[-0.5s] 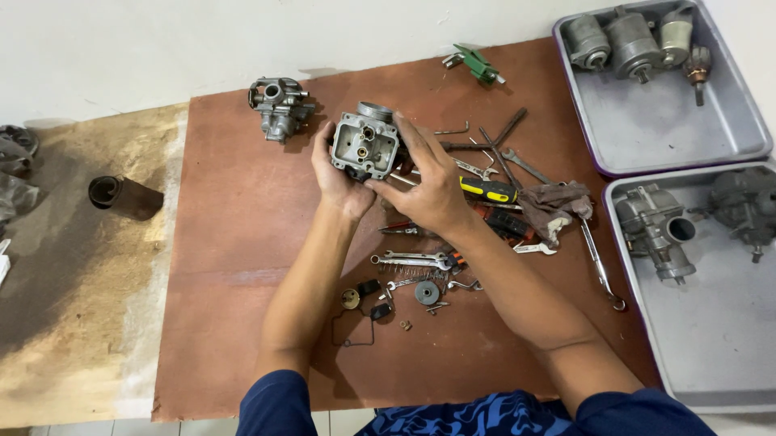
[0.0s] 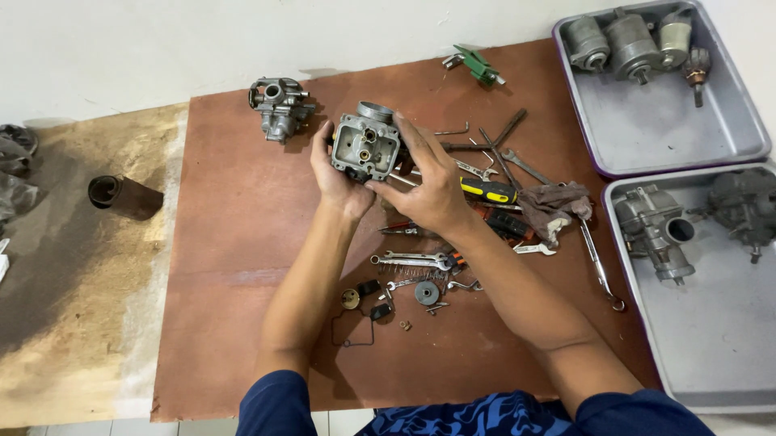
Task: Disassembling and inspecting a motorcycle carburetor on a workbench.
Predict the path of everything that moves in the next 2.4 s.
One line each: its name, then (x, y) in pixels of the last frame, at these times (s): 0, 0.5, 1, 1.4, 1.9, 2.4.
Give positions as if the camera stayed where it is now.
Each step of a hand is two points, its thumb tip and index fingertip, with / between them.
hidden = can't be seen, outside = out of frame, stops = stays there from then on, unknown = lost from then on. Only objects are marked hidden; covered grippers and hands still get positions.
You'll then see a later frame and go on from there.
gray metal carburetor body with open float chamber: (365, 143) (366, 143) (366, 142) (365, 141) (371, 137) (400, 119)
left hand: (327, 123)/(355, 126) (323, 120)/(351, 127) (321, 117)/(343, 131) (322, 116)/(343, 131) (317, 113)/(346, 111) (309, 130)/(351, 84)
right hand: (363, 181)/(393, 113) (364, 183)/(392, 112) (364, 181)/(390, 111) (363, 182)/(391, 110) (369, 179)/(399, 105) (392, 171)/(421, 108)

